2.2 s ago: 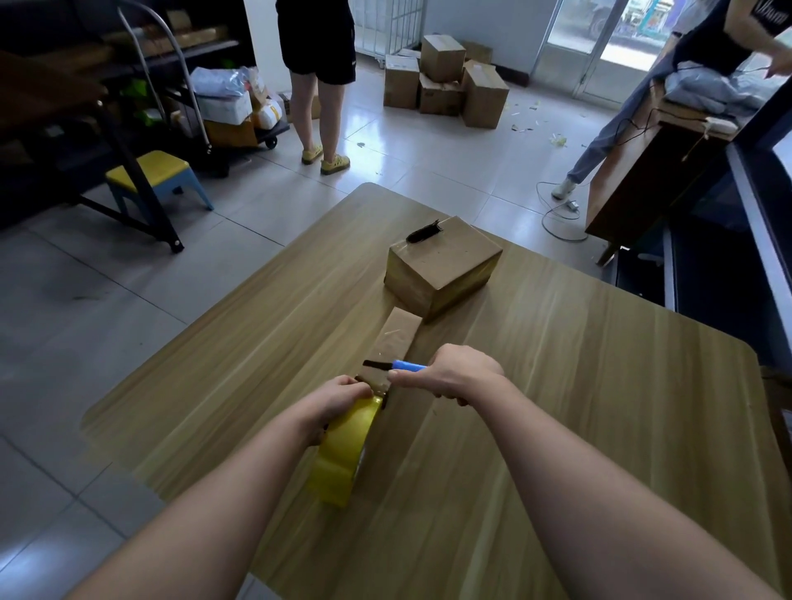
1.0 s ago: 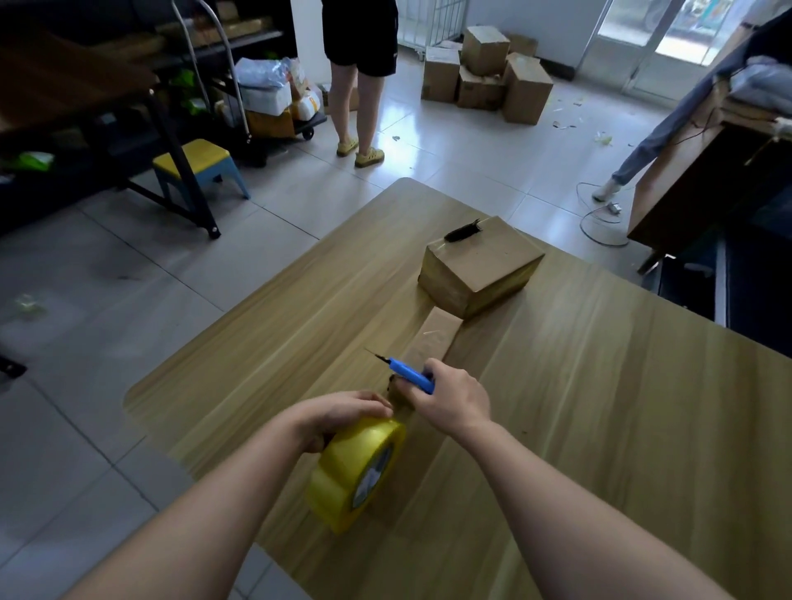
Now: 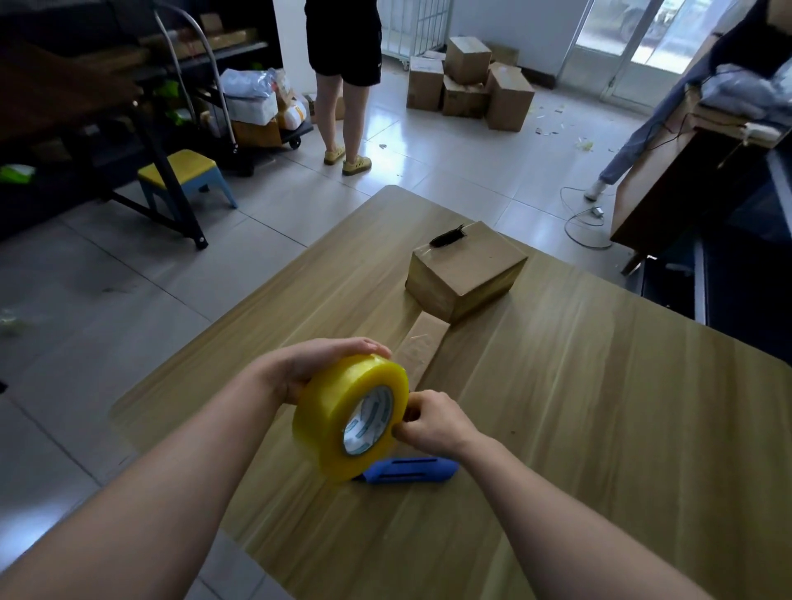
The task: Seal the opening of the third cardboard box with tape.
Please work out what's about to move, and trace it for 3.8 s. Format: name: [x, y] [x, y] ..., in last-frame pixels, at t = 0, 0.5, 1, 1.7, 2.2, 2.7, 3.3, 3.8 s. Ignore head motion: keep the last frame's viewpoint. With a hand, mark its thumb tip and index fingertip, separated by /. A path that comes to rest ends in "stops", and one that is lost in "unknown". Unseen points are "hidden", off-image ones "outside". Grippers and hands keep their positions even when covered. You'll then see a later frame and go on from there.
yellow tape roll: [353, 416] [391, 364] [436, 325] [476, 348] [479, 348] [491, 371] [510, 378] [512, 373]
small narrow cardboard box with label: [420, 348] [420, 348] [420, 348] [420, 348] [420, 348] [413, 361] [432, 374] [438, 370]
left hand: [378, 350]/[389, 358] [403, 302]/[409, 304] [426, 277]/[425, 281] [450, 281]/[460, 280] [465, 276]/[464, 277] [419, 335]/[451, 311] [434, 356]/[402, 328] [479, 302]/[475, 311]
right hand: [388, 428]/[393, 430] [415, 313]/[417, 336] [415, 319]/[432, 310] [475, 294]/[496, 279] [474, 292]/[471, 283] [492, 306]/[491, 308] [483, 310]/[487, 317] [481, 304]/[491, 301]

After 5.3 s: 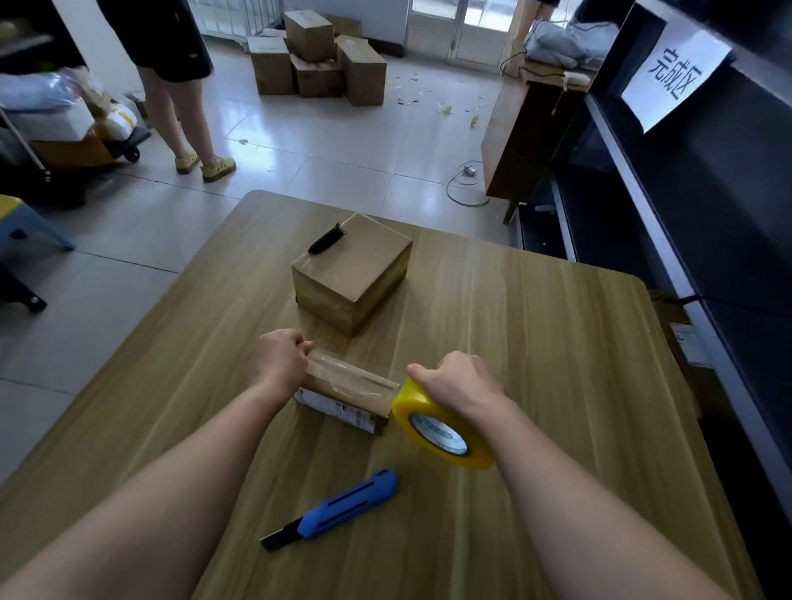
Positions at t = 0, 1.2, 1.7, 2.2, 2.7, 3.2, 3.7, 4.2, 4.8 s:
yellow tape roll: [442, 427] [442, 445] [439, 444] [435, 442] [438, 444] [444, 439] [443, 383] [467, 379] [455, 390]
small narrow cardboard box with label: [345, 391] [345, 392] [345, 392] [346, 393] [344, 387] [342, 393] [347, 380] [359, 382] [346, 385]
left hand: [305, 338]/[306, 348] [301, 340]/[298, 347] [300, 346]/[302, 358] [304, 355]/[295, 367] [393, 415]/[391, 362] [390, 414]/[405, 368] [383, 394]/[387, 348] [381, 382]/[378, 338] [345, 385]/[347, 343]
right hand: [413, 361]/[440, 379] [412, 379]/[442, 400] [410, 380]/[441, 401] [410, 380]/[437, 400] [409, 381]/[437, 398] [421, 379]/[441, 389] [431, 337]/[447, 367] [442, 320]/[465, 338] [414, 344]/[443, 351]

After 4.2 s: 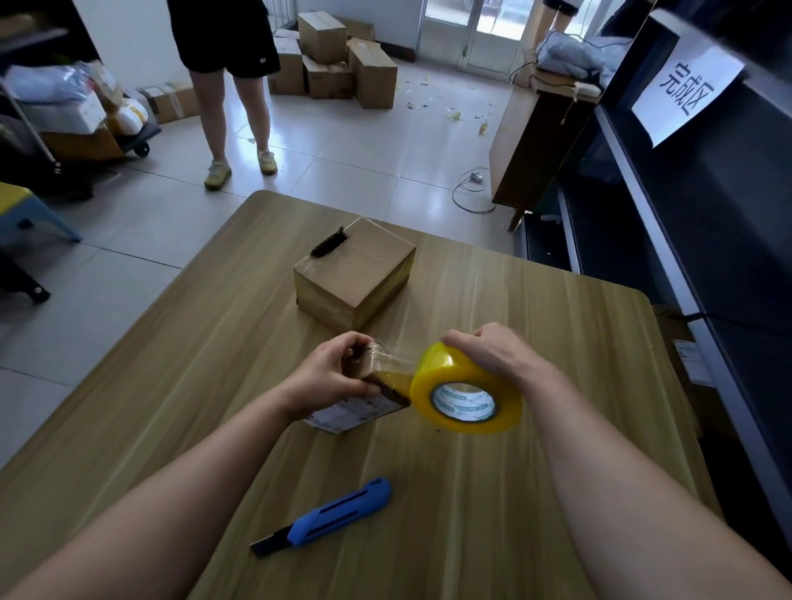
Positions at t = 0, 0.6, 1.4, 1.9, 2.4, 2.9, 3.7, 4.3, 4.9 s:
yellow tape roll: [465, 391] [453, 401] [404, 411] [401, 415] [399, 407] [411, 373] [432, 395] [413, 401] [417, 408]
small narrow cardboard box with label: [356, 390] [342, 393] [317, 399] [319, 400] [319, 406] [329, 388] [320, 400] [310, 401] [309, 408]
left hand: [379, 391]/[378, 345] [341, 393]/[346, 349] [295, 417]/[308, 364] [317, 414]/[312, 324] [349, 411]/[357, 360] [335, 395]/[334, 343] [295, 414]/[299, 363] [270, 416]/[278, 368] [266, 431]/[274, 387]
right hand: [442, 330]/[465, 349] [413, 353]/[442, 361] [368, 365]/[396, 372] [358, 372]/[393, 380] [360, 365]/[391, 365] [386, 316]/[417, 355] [385, 348]/[420, 368] [373, 347]/[401, 373] [366, 366]/[406, 381]

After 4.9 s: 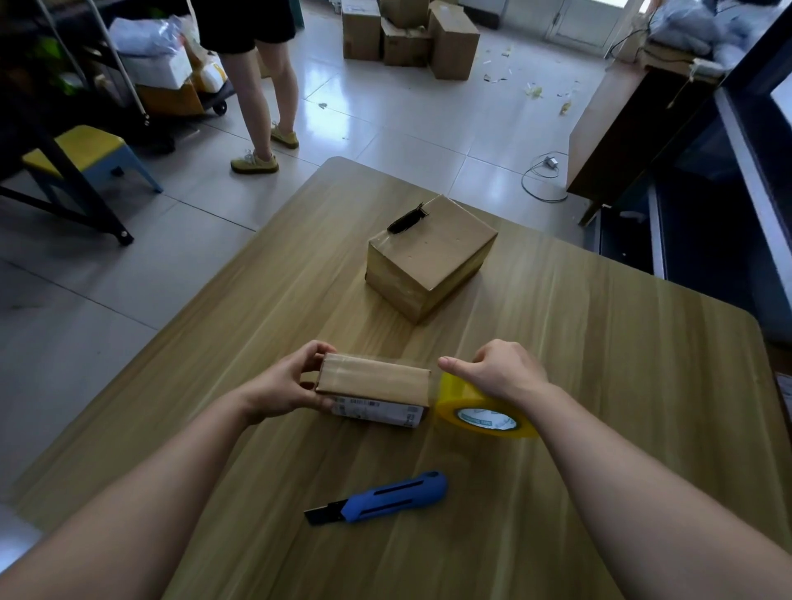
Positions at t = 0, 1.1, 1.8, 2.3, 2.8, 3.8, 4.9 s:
yellow tape roll: [485, 407] [483, 413] [483, 415] [483, 413] [489, 386] [489, 402] [471, 420]
left hand: [331, 404]/[341, 361] [329, 406]/[341, 359] [414, 428]/[420, 361] [420, 407]/[426, 363] [415, 400]/[420, 350] [388, 401]/[395, 350] [347, 403]/[373, 353]
right hand: [437, 354]/[475, 375] [430, 367]/[476, 377] [434, 366]/[477, 373] [446, 361]/[473, 373] [474, 329]/[492, 361] [441, 347]/[480, 358] [421, 354]/[462, 371]

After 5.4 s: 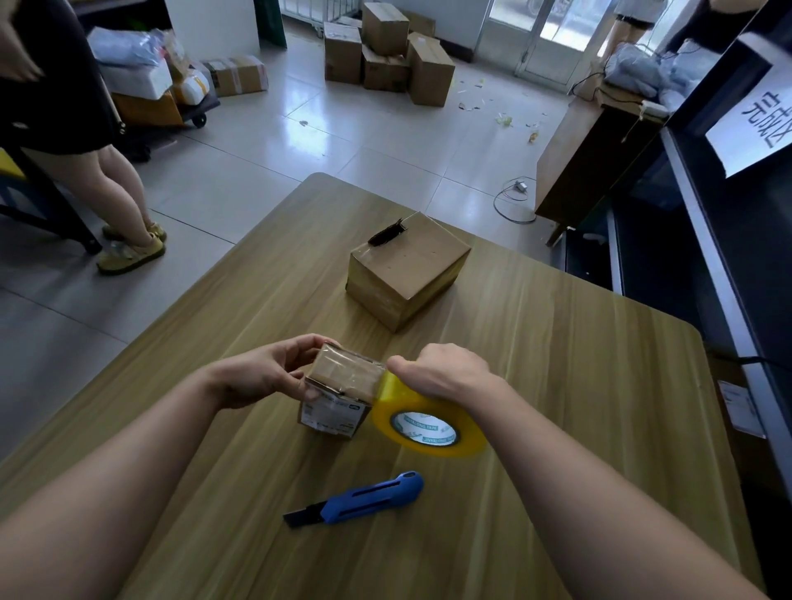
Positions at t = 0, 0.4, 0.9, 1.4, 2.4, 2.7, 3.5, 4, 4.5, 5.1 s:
yellow tape roll: [428, 417] [415, 420] [402, 414] [394, 463] [329, 457] [327, 463] [319, 462] stops
blue utility knife: [356, 500] [356, 500] [356, 500] [356, 500] [356, 500] [356, 500] [356, 500] [348, 511] [374, 462] [345, 345]
small narrow cardboard box with label: [339, 391] [331, 382] [323, 387] [318, 392] [305, 370] [304, 369] [312, 358] [312, 358] [312, 358] [321, 361]
left hand: [314, 401]/[343, 356] [317, 388]/[336, 318] [359, 341]/[332, 305] [347, 342]/[338, 298] [314, 362]/[295, 338] [312, 365]/[306, 339] [309, 399]/[300, 393] [305, 396]/[308, 386] [301, 389]/[308, 384] [309, 390]/[319, 392]
right hand: [389, 353]/[420, 372] [374, 357]/[402, 371] [383, 345]/[391, 354] [371, 373]/[382, 386] [318, 403]/[321, 419] [320, 410]/[323, 426] [316, 413]/[319, 429] [357, 524]/[353, 491] [390, 470]/[389, 441] [300, 368]/[340, 309]

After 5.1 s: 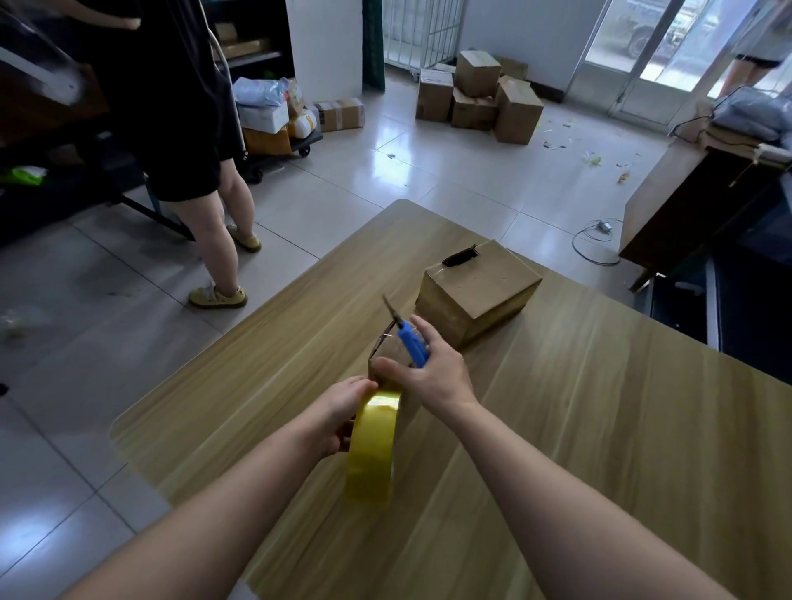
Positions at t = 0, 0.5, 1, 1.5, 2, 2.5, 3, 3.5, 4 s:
yellow tape roll: [372, 447] [369, 455] [377, 466] [383, 472] [385, 466] [386, 466] [385, 462] [390, 463] [382, 478]
blue utility knife: [413, 345] [406, 358] [406, 354] [423, 357] [446, 371] [458, 409] [461, 407] [443, 373] [421, 369]
small narrow cardboard box with label: [391, 356] [395, 363] [398, 370] [405, 369] [412, 365] [412, 365] [412, 365] [414, 362] [405, 372]
left hand: [376, 382]/[385, 385] [395, 396]/[389, 391] [401, 408]/[379, 390] [408, 413]/[395, 401] [411, 408]/[395, 391] [406, 408]/[404, 398] [410, 406]/[400, 397] [411, 408]/[408, 390] [409, 420]/[403, 403]
right hand: [374, 358]/[412, 315] [391, 369]/[409, 319] [398, 368]/[406, 329] [406, 369]/[417, 317] [423, 360]/[426, 371] [428, 395]/[439, 398] [434, 396]/[461, 399] [414, 384]/[426, 358] [409, 375]/[417, 323]

